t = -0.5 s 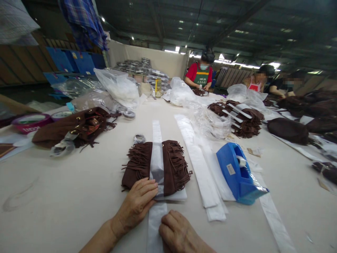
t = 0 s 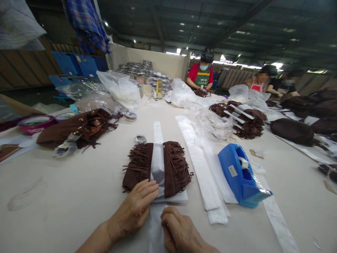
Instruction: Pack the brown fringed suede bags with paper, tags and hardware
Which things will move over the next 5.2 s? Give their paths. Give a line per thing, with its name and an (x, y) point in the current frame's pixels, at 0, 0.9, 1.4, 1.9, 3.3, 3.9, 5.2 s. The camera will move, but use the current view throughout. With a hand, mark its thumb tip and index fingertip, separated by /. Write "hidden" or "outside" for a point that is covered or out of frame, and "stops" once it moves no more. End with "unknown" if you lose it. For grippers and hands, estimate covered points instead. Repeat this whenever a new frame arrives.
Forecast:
white tissue paper strip: (157, 179) (157, 176) (157, 175) (158, 173) (159, 163) (159, 162) hidden
left hand: (146, 201)/(161, 193) (158, 199)/(161, 194) (156, 197)/(161, 191) (155, 193)/(161, 190) (152, 182)/(162, 167) (152, 181)/(161, 167) unknown

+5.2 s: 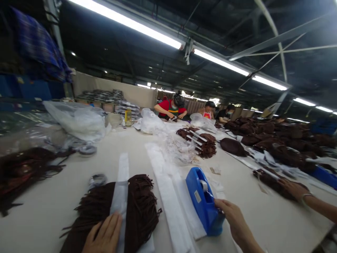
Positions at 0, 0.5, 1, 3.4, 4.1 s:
right hand: (213, 197)/(211, 203) (226, 225)/(222, 232) (150, 226)/(150, 237) unknown

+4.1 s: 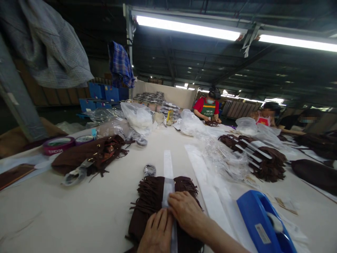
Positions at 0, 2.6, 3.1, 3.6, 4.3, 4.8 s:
brown fringed suede bag: (166, 214) hidden hidden hidden (210, 191) (210, 191)
white tissue paper strip: (168, 198) hidden hidden hidden hidden (185, 187)
brown hang tag with string and clear packet: hidden (292, 174) outside (323, 191) (234, 176) (222, 171)
right hand: (173, 199)/(169, 199) (304, 170)/(302, 171) outside (330, 149)/(319, 153) (230, 217)/(210, 189) unknown

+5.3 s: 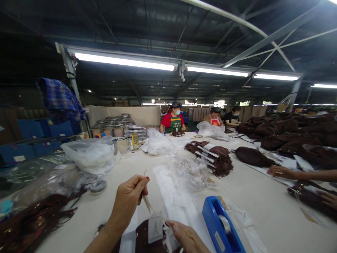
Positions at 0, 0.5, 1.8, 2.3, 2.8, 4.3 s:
brown hang tag with string and clear packet: (150, 209) (141, 209) (157, 212) (165, 220) (148, 210) (138, 246)
left hand: (149, 178)/(147, 189) (145, 183)/(142, 194) (156, 185)/(153, 199) (166, 190)/(164, 204) (142, 183)/(140, 194) (142, 204)/(145, 209)

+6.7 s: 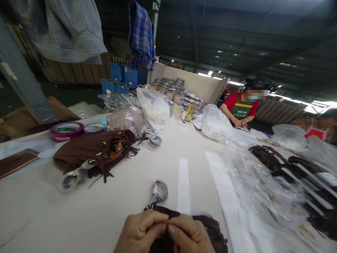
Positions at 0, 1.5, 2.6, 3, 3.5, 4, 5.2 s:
brown fringed suede bag: (182, 233) (177, 233) (177, 237) (175, 237) (172, 236) (171, 239) (171, 240)
brown hang tag with string and clear packet: (168, 223) (158, 203) (159, 202) (156, 204) hidden hidden hidden
coiled strap wrapped in plastic: (160, 190) (159, 187) (157, 188) (158, 187) (154, 181) (154, 184) (153, 186)
left hand: (166, 225)/(171, 224) (158, 192)/(159, 196) (145, 218)/(145, 234) (155, 198)/(153, 206) (152, 191)/(149, 204) (150, 192)/(148, 204) (148, 196)/(148, 206)
right hand: (168, 229)/(160, 234) (163, 202)/(162, 209) (163, 203)/(162, 210) (159, 205)/(155, 212) (156, 203)/(155, 213) (159, 208)/(156, 213) (159, 212)/(155, 215)

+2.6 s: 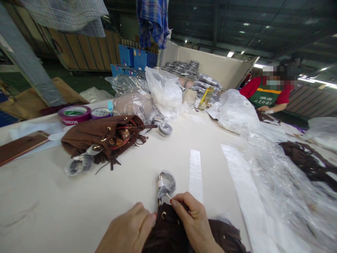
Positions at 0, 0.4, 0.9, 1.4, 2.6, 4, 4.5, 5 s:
brown fringed suede bag: (187, 235) (185, 234) (181, 227) (178, 230) (178, 230) (179, 236) (162, 228) (158, 227)
coiled strap wrapped in plastic: (166, 183) (167, 181) (163, 175) (163, 178) (162, 179) (169, 190) (161, 191) (160, 191)
left hand: (152, 215)/(152, 231) (164, 193)/(161, 202) (161, 185)/(157, 198) (159, 186)/(157, 199) (157, 189)/(156, 200) (159, 202)/(158, 207) (157, 194)/(157, 204) (156, 195)/(156, 206)
right hand: (173, 200)/(172, 207) (169, 202)/(164, 208) (165, 198)/(164, 209) (168, 204)/(165, 209) (168, 208)/(164, 212) (168, 217)/(164, 223) (166, 218)/(163, 225) (164, 218)/(160, 224)

